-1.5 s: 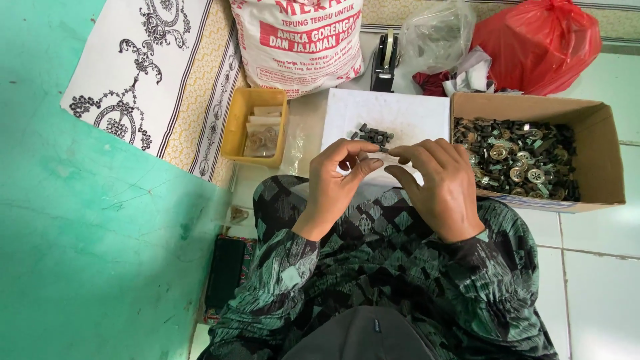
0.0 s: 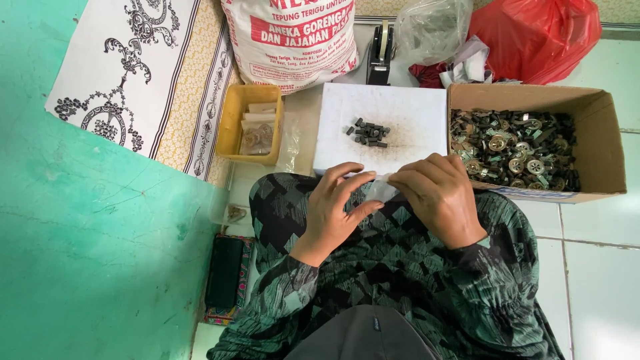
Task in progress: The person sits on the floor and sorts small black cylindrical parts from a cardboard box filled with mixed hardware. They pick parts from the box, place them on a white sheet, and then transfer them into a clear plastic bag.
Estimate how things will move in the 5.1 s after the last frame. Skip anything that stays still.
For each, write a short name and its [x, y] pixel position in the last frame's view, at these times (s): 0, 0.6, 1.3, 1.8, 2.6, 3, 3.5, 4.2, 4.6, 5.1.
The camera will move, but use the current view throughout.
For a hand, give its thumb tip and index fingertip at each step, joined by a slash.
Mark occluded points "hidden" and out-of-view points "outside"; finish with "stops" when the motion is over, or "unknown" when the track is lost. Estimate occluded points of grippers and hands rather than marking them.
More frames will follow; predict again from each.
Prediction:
small clear plastic bag: [376, 194] [365, 213] [360, 194] [349, 167] [373, 176] [367, 189] [362, 172] [360, 172] [357, 178] [357, 183]
pinch of small black cylindrical parts: hidden hidden hidden hidden hidden hidden [384, 141] [387, 138] [375, 139] [369, 160]
left hand: [380, 200]/[372, 169] [377, 191]/[366, 190] [363, 186]/[366, 190] [338, 144]/[347, 147] [373, 151]/[377, 157] [371, 164]/[376, 172] [352, 161]/[361, 166] [353, 158]/[361, 163] [355, 158]/[361, 162] [358, 161]/[359, 168]
right hand: [393, 176]/[395, 180] [381, 195]/[386, 190] [380, 173]/[374, 160] [391, 141]/[387, 133] [389, 140]/[382, 133] [387, 151]/[380, 152] [381, 150]/[380, 137] [384, 144]/[385, 138] [381, 140]/[381, 134] [374, 158]/[374, 153]

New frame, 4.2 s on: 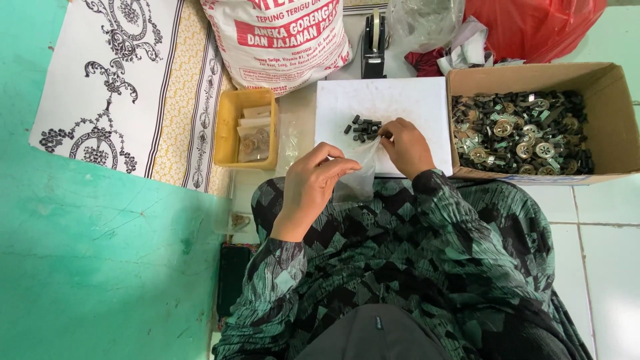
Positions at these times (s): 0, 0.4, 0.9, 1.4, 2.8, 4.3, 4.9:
small clear plastic bag: [356, 177] [355, 183] [354, 189] [353, 192] [343, 220] [343, 152] [355, 153]
pinch of small black cylindrical parts: [385, 134] [369, 141] [366, 162] hidden hidden hidden hidden
left hand: [349, 163]/[357, 168] [351, 162]/[357, 167] [354, 165]/[355, 173] [357, 167]/[355, 175] [355, 201]/[351, 196] [349, 155]/[356, 158] [363, 160]/[369, 161]
right hand: [382, 141]/[383, 134] [376, 142]/[375, 136] [371, 159]/[371, 155] [362, 161]/[357, 154] [374, 188]/[367, 186] [384, 137]/[384, 123] [380, 140]/[383, 129]

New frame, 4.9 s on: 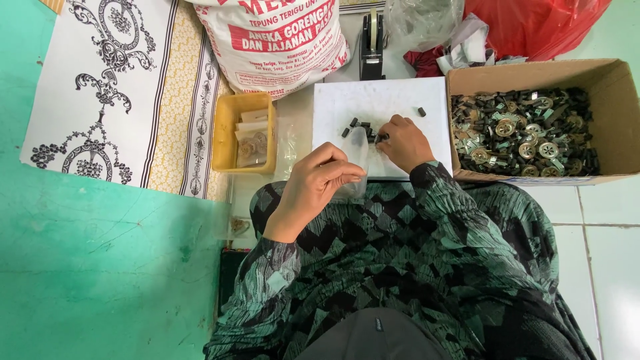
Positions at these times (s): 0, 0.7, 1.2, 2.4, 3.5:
small clear plastic bag: [352, 165] [354, 165] [347, 171] [328, 177] [338, 175]
small black cylindrical part: [421, 111] [413, 123] [380, 150] hidden hidden
left hand: [361, 172]/[366, 173] [364, 173]/[370, 175] [357, 179]/[360, 182] [336, 182]/[340, 187] [340, 185]/[349, 182]
right hand: [380, 144]/[383, 133] [411, 128]/[406, 123] [389, 149]/[386, 138] [372, 149]/[367, 138] [372, 144]/[371, 139]

